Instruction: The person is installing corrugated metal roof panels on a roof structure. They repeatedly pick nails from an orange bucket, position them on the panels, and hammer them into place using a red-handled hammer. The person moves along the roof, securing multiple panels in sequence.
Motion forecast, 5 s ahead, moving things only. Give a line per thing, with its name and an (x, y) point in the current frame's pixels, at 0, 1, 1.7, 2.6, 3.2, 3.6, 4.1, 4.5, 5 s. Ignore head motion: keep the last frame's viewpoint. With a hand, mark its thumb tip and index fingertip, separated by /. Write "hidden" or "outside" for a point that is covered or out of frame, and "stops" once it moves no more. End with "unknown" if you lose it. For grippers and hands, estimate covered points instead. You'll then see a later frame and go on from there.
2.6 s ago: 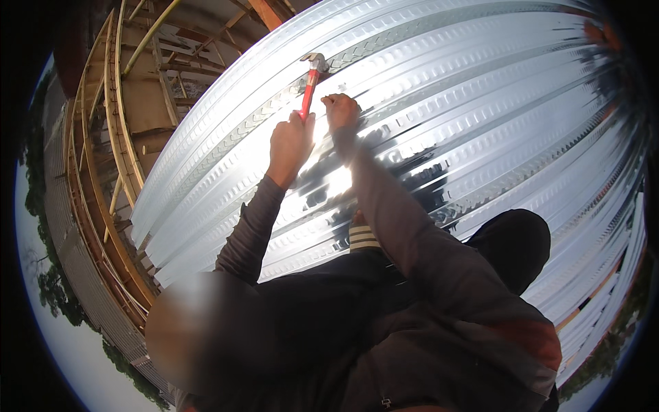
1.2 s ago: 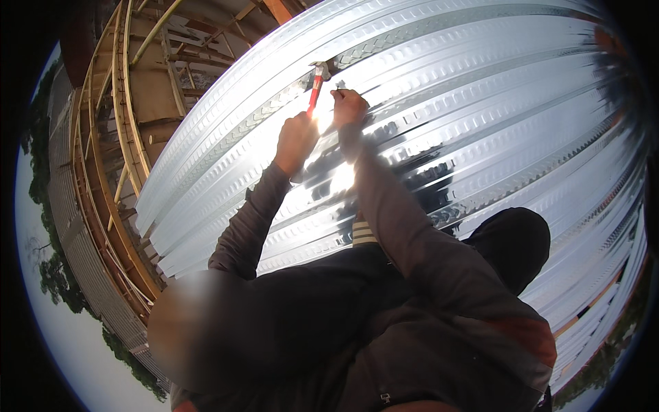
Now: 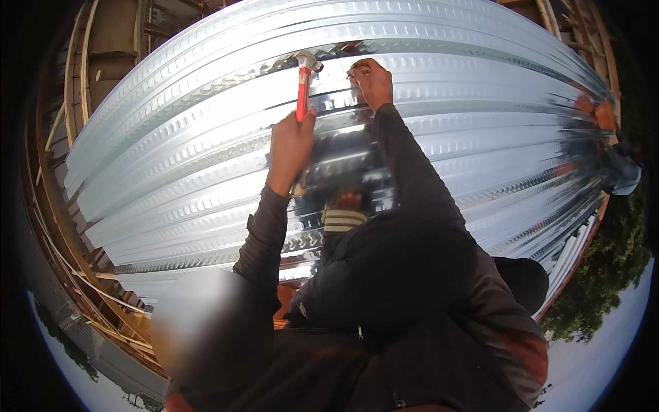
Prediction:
red-handled claw hammer: (304, 85) (335, 78) (332, 54) (328, 49) (333, 44) (332, 73) (330, 49) (306, 39) (315, 107)
small bunch of metal nails: (355, 67) (349, 75) (348, 75) (342, 77) (339, 74) (338, 73) (340, 74) (343, 77) (395, 77)
left hand: (312, 112)/(306, 131) (334, 104)/(318, 114) (329, 90)/(312, 98) (332, 84)/(315, 96) (340, 78)/(323, 83) (334, 99)/(315, 104) (335, 83)/(319, 90) (313, 76)/(299, 90) (318, 126)/(307, 138)
right hand: (353, 72)/(353, 70) (347, 79)/(348, 75) (342, 75)/(345, 71) (339, 79)/(341, 78) (336, 75)/(340, 75) (334, 74)/(336, 73) (336, 77)/(339, 75) (339, 77)/(341, 75) (397, 76)/(385, 76)

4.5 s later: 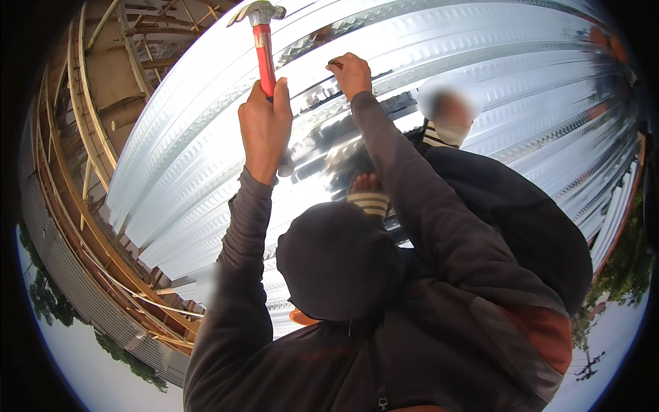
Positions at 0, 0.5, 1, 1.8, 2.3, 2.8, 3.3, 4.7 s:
red-handled claw hammer: (264, 51) (303, 105) (281, 54) (300, 84) (306, 55) (314, 72) (284, 52) (302, 59)
small bunch of metal nails: (334, 64) (381, 50) (413, 21) (334, 60) (330, 60) (330, 61) (329, 60) (407, 49)
left hand: (282, 82)/(277, 97) (310, 123)/(307, 134) (295, 83)/(291, 92) (309, 113)/(299, 122) (316, 89)/(304, 97) (316, 97)/(306, 107) (309, 76)/(299, 85) (304, 88)/(296, 97)
right hand: (330, 65)/(331, 63) (382, 48)/(371, 51) (413, 22)/(408, 19) (331, 60)/(330, 60) (329, 60)/(330, 59) (325, 61)/(328, 63) (327, 63)/(329, 61) (403, 50)/(401, 44)

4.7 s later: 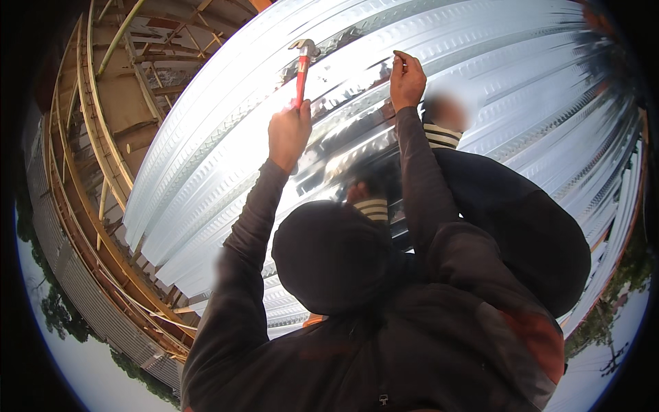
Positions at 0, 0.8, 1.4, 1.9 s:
red-handled claw hammer: (302, 75) (317, 98) (279, 33) (298, 60)
small bunch of metal nails: (399, 58) (427, 53) (471, 35) hidden
left hand: (305, 101)/(298, 110) (311, 115)/(300, 120) (286, 78)/(283, 85) (302, 93)/(290, 99)
right hand: (396, 59)/(394, 53) (430, 44)/(429, 38) (465, 30)/(461, 23) unknown

